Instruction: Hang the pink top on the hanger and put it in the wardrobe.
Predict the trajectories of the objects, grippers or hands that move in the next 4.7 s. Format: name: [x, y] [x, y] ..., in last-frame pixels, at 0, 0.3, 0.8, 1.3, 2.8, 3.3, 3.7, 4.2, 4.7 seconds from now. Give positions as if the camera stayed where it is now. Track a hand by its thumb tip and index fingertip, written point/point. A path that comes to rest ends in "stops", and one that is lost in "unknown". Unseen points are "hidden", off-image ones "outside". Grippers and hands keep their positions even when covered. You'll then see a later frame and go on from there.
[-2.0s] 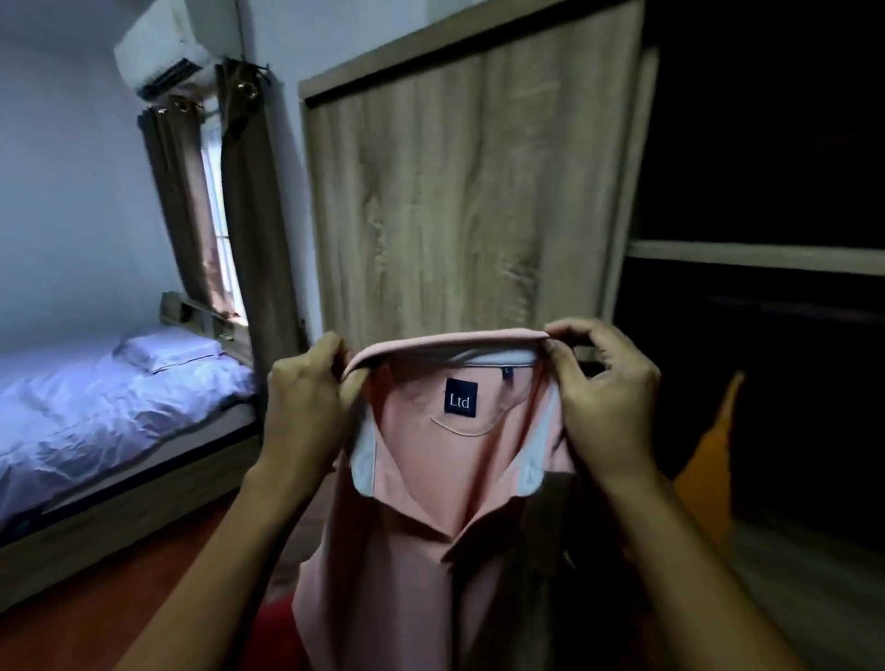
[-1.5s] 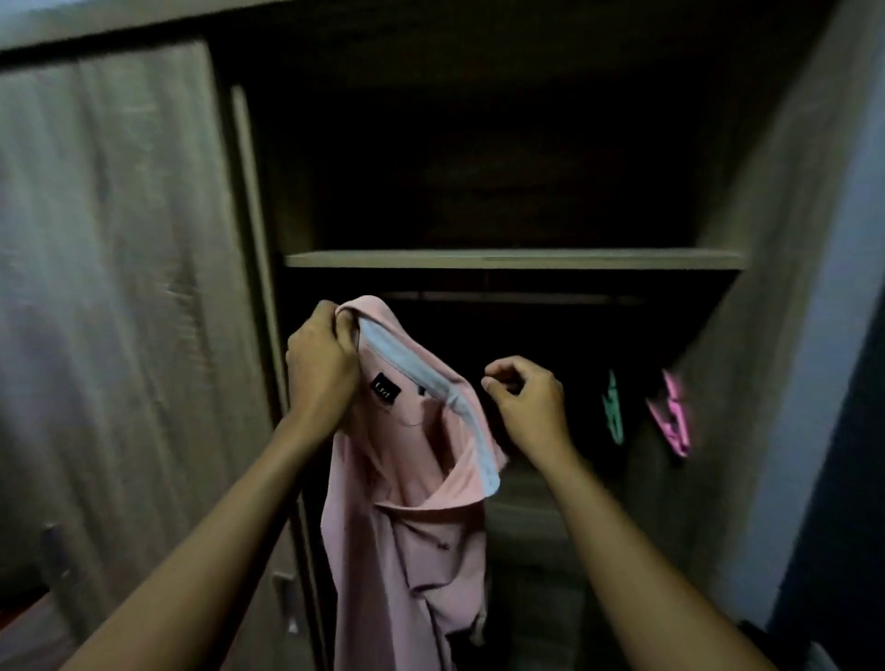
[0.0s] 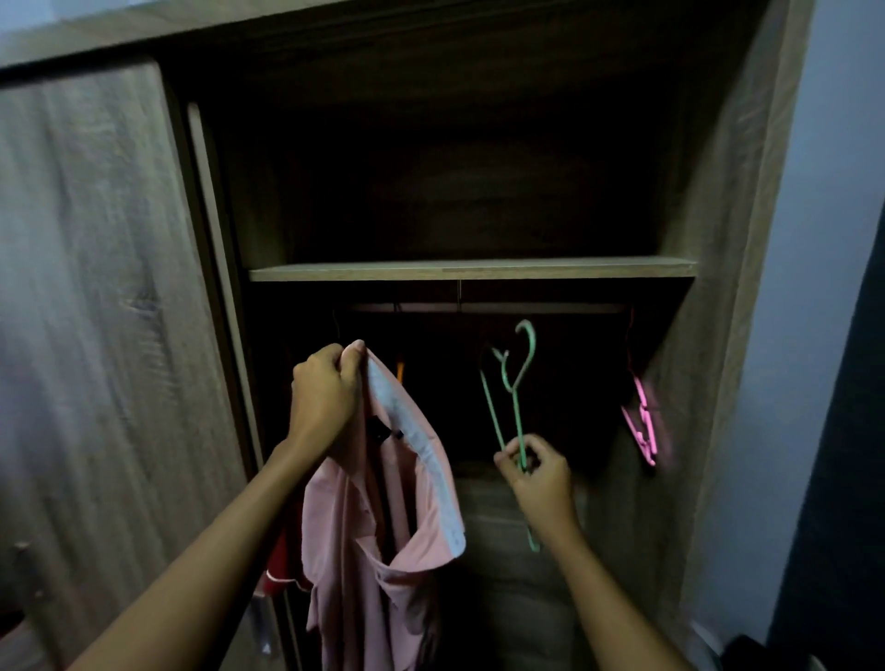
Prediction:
pink polo shirt: [376, 533] [380, 543] [369, 555] [379, 560] [400, 585] [393, 589] [497, 576] [516, 511] [459, 505]
green plastic hanger: [514, 429] [493, 498] [516, 408] [411, 380] [392, 418] [375, 430] [413, 449] [466, 341] hidden
left hand: [356, 340]/[352, 378] [346, 340]/[339, 380] [346, 325]/[334, 368] [297, 268]/[321, 295] [337, 430]/[320, 423] [316, 432]/[300, 430] [359, 459]/[347, 444] [371, 294]/[337, 245] [371, 317]/[339, 261]
right hand: [496, 462]/[504, 462] [479, 465]/[505, 499] [570, 416]/[543, 478] [471, 392]/[464, 428] [399, 396]/[436, 422] [487, 460]/[514, 473] [514, 419]/[571, 431] [509, 358]/[525, 380] [468, 382]/[483, 378]

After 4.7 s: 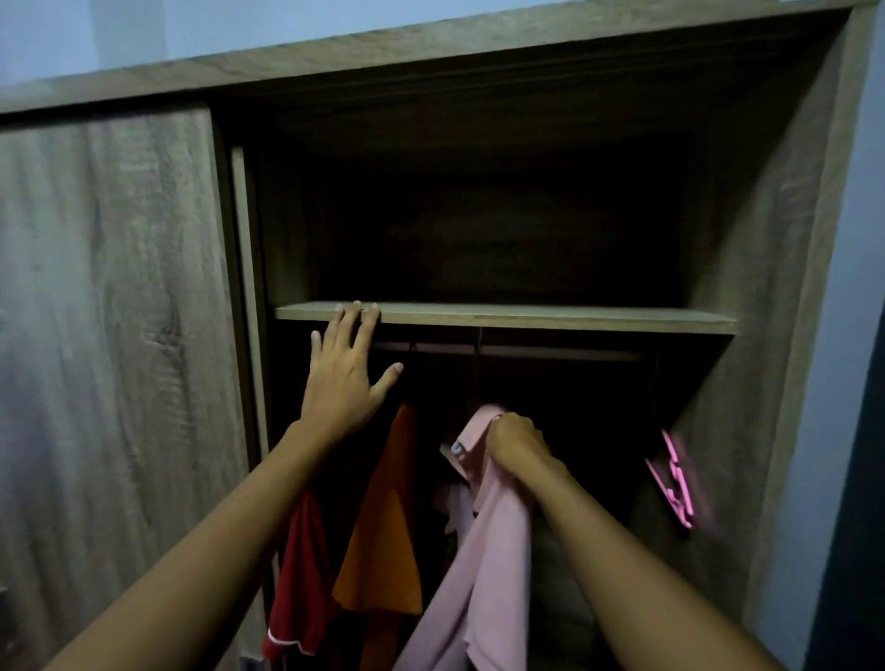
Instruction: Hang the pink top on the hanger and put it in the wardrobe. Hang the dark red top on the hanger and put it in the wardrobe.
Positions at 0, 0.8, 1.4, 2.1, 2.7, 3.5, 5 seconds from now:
pink polo shirt: [484, 567] [476, 482] stops
dark red polo shirt: outside outside outside outside outside outside [472, 564]
left hand: [399, 363]/[370, 305] [42, 576]/[16, 588] outside outside outside outside [448, 381]/[467, 406]
right hand: [495, 432]/[507, 428] [120, 555]/[157, 568] outside outside outside outside [548, 458]/[559, 432]

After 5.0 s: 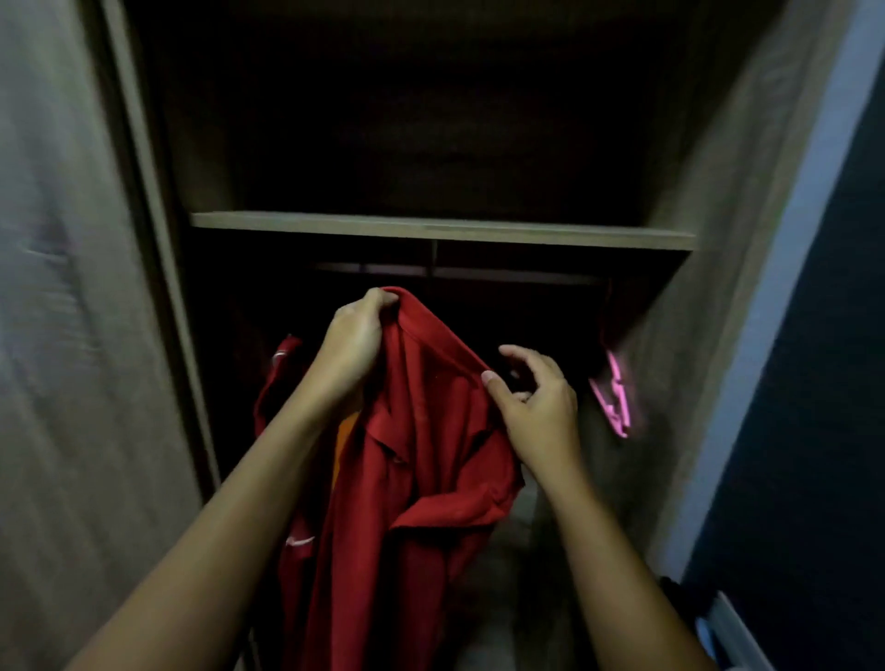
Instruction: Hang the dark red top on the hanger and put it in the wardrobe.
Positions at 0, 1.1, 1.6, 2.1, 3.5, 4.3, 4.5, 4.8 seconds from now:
dark red polo shirt: [415, 477] [446, 476] [413, 518] [306, 610] outside outside outside outside
pink plastic hanger: [615, 392] [586, 358] [504, 421] [497, 471] [164, 501] [44, 530] [5, 604] outside
left hand: [391, 295]/[410, 321] [434, 318]/[447, 335] [370, 347]/[380, 365] [314, 359]/[326, 364] [18, 402]/outside outside outside outside
right hand: [495, 375]/[508, 350] [561, 364]/[558, 355] [496, 460]/[490, 460] [527, 452]/[516, 513] [212, 463]/[283, 486] [159, 302]/[173, 334] [105, 374]/[113, 417] [102, 331]/[97, 373]

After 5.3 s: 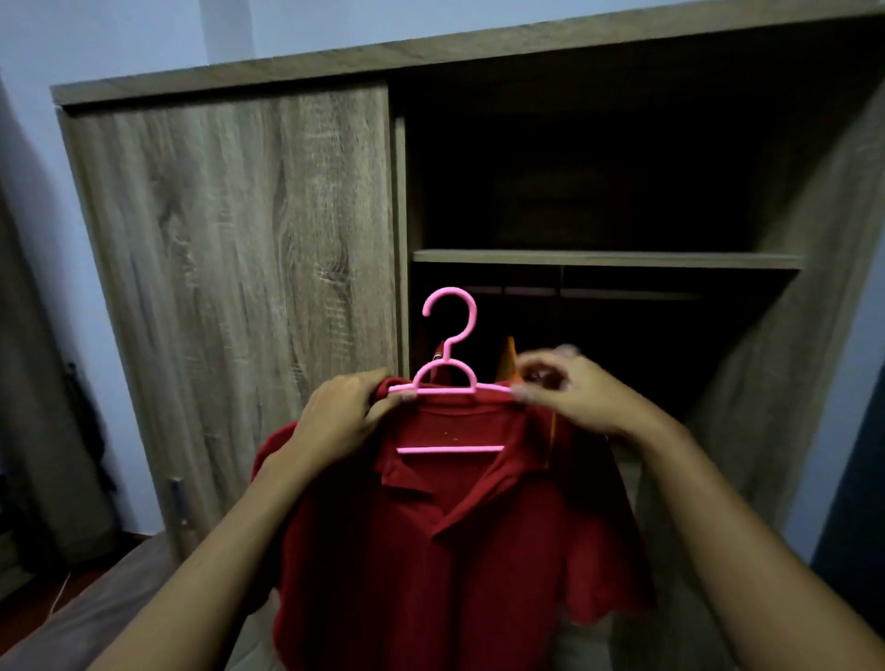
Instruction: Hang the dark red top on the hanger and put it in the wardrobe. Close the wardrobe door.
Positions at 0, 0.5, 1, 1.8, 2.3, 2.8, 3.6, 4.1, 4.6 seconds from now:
dark red polo shirt: [442, 540] [561, 554] [803, 605] [657, 464] [670, 474] [636, 483] stops
pink plastic hanger: [448, 401] [562, 406] [745, 415] [667, 319] [660, 329] [664, 326] hidden hidden hidden
wooden sliding wardrobe door: [249, 346] [249, 346] [249, 346] [249, 346] [249, 346] [249, 346] [280, 406] [311, 404] [441, 396]
left hand: [414, 390]/[390, 395] [535, 398]/[501, 412] [667, 378]/[661, 371] [612, 284]/[595, 248] [612, 284]/[589, 248] [554, 299]/[535, 266] [373, 406]/[351, 371] [401, 411]/[381, 373] [535, 421]/[522, 383]
right hand: [512, 392]/[509, 371] [654, 421]/[700, 449] [828, 420]/[884, 452] [682, 350]/[684, 360] [660, 373]/[669, 374] [604, 370]/[609, 366] [387, 544]/[393, 577] [411, 547]/[412, 572] [568, 579]/[560, 597]

